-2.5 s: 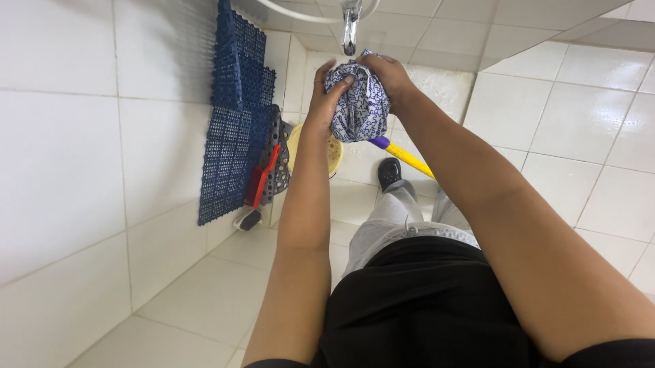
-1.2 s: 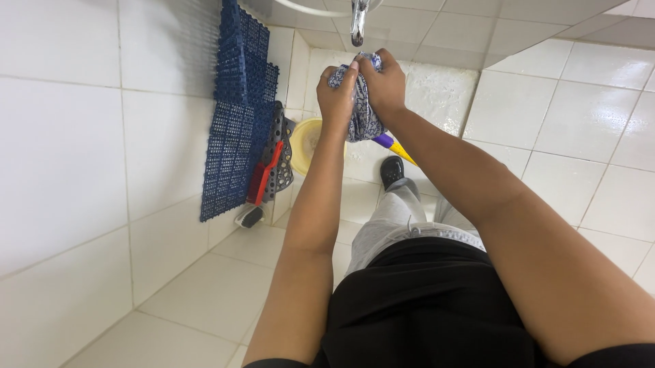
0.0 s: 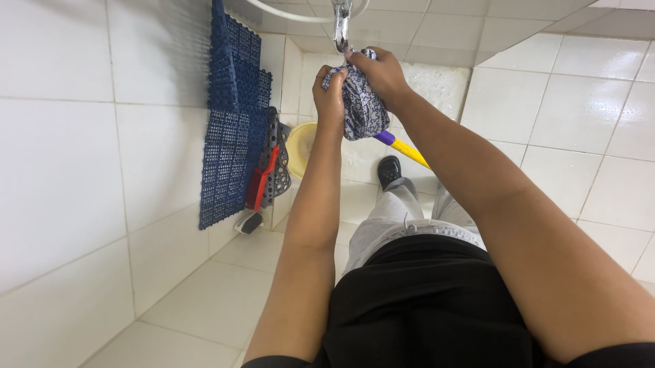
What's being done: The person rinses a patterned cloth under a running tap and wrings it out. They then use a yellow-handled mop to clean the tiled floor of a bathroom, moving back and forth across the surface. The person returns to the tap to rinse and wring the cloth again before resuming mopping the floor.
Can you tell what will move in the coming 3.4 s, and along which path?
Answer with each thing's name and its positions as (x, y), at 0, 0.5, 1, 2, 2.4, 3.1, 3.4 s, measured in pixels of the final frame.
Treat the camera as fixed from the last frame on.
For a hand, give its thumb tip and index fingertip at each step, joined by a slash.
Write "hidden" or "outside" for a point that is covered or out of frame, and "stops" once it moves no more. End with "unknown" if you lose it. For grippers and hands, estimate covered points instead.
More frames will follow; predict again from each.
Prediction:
yellow-handled mop with blue-white patterned head: (364, 112) (364, 115) (357, 104) (346, 100) (354, 95) (515, 130) (618, 140)
left hand: (342, 70)/(342, 71) (341, 69)/(342, 70) (334, 65)/(335, 65) (319, 76)/(316, 79) (309, 67)/(314, 76) (321, 61)/(315, 70) (485, 64)/(470, 33)
right hand: (350, 54)/(353, 60) (359, 56)/(355, 64) (345, 66)/(367, 49) (341, 51)/(349, 71) (382, 98)/(384, 87) (431, 111)/(440, 106) (499, 118)/(509, 115)

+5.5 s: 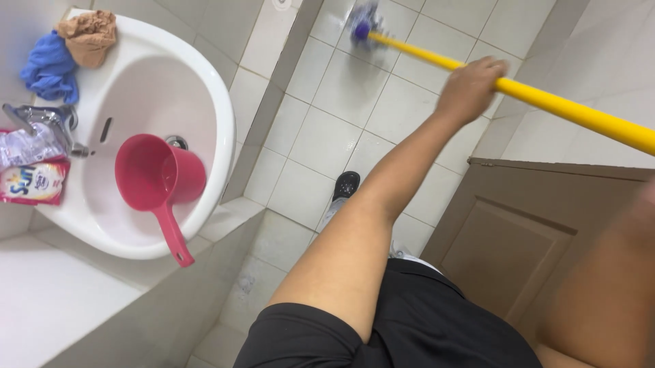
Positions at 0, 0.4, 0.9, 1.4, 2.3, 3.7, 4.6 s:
yellow-handled mop with blue-white patterned head: (442, 61) (494, 24) (471, 24) (366, 88) (301, 163) (467, 74) (329, 82)
left hand: (489, 82)/(498, 74) (518, 66)/(525, 58) (521, 48)/(521, 32) (440, 83)/(431, 71) (349, 130)/(341, 124) (454, 123)/(470, 106) (259, 203)/(249, 179)

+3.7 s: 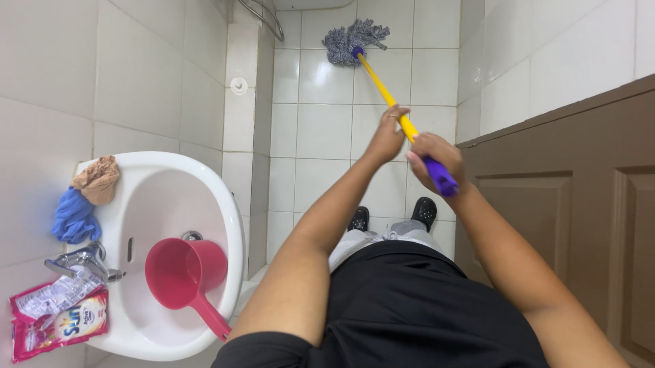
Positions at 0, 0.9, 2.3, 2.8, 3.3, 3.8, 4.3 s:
yellow-handled mop with blue-white patterned head: (383, 90) (281, 135) outside (399, 9) (332, 140) (328, 159) (390, 37)
left hand: (401, 129)/(408, 110) (255, 259)/(240, 240) (390, 54)/(379, 50) (351, 120)/(340, 104) (257, 282)/(249, 258) (252, 304)/(246, 282) (338, 135)/(330, 119)
right hand: (409, 153)/(415, 156) (268, 217)/(265, 205) (397, 28)/(390, 25) (365, 90)/(359, 86) (284, 242)/(284, 231) (285, 259)/(282, 253) (362, 104)/(354, 101)

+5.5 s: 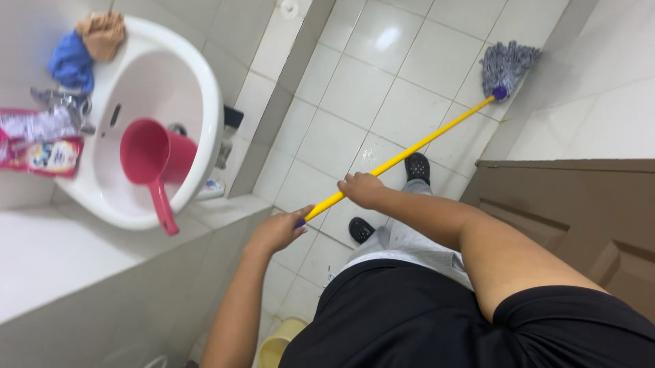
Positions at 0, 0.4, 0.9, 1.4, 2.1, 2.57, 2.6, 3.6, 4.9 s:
yellow-handled mop with blue-white patterned head: (425, 141) (399, 198) (334, 188) (293, 172) (392, 172) (315, 183) (309, 183) (285, 173) (304, 188)
left hand: (306, 229)/(312, 204) (284, 281)/(290, 258) (256, 321)/(255, 296) (261, 318)/(250, 290) (315, 269)/(317, 241) (269, 321)/(262, 297) (269, 322)/(261, 299) (272, 336)/(253, 302) (268, 339)/(261, 306)
right hand: (352, 194)/(346, 187) (336, 244)/(326, 238) (300, 258)/(286, 257) (283, 245)/(274, 245) (362, 213)/(351, 208) (301, 251)/(292, 247) (297, 252)/(289, 249) (288, 250)/(278, 250) (286, 275)/(284, 260)

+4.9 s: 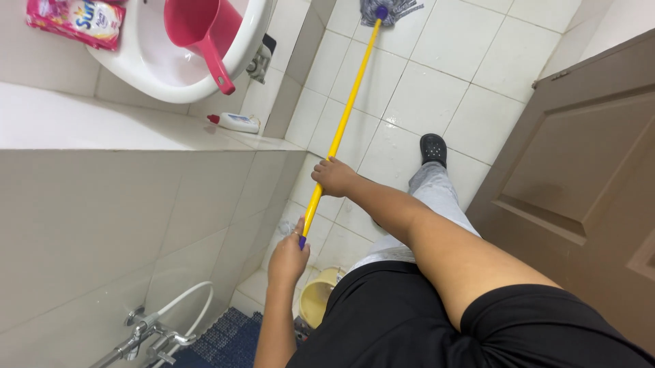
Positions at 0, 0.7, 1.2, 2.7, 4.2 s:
yellow-handled mop with blue-white patterned head: (351, 100) (479, 111) (400, 126) (438, 107) (285, 152)
left hand: (306, 246)/(300, 215) (365, 213)/(380, 186) (318, 266)/(316, 237) (334, 208)/(349, 179) (248, 277)/(243, 251)
right hand: (322, 197)/(320, 182) (400, 174)/(407, 166) (340, 206)/(341, 201) (369, 166)/(372, 162) (280, 204)/(277, 197)

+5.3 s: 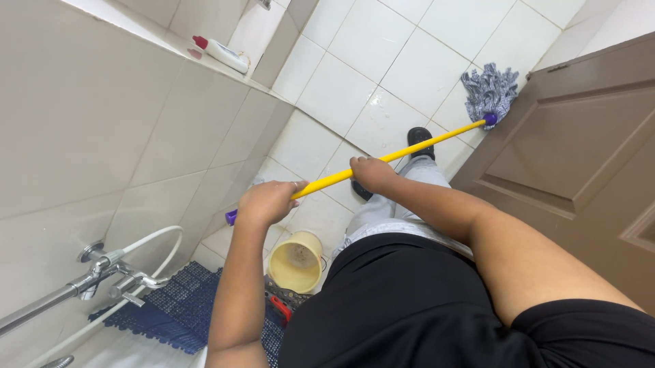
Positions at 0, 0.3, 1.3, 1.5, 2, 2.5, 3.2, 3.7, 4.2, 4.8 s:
yellow-handled mop with blue-white patterned head: (401, 153) (362, 149) (299, 131) (320, 139) (371, 148) (360, 160) (252, 141) (269, 158) (365, 170) (427, 147)
left hand: (296, 203)/(305, 183) (259, 232)/(265, 209) (240, 262)/(234, 233) (240, 254)/(239, 224) (268, 213)/(276, 187) (248, 212)/(258, 195) (206, 272)/(203, 245) (201, 287)/(199, 259) (262, 259)/(265, 229) (350, 223)/(351, 205)
right hand: (352, 178)/(358, 168) (322, 185)/(320, 177) (282, 186)/(280, 178) (296, 184)/(294, 177) (328, 176)/(334, 167) (323, 178)/(321, 172) (251, 184)/(241, 181) (255, 201)/(249, 196) (321, 197)/(320, 194) (391, 175)/(387, 174)

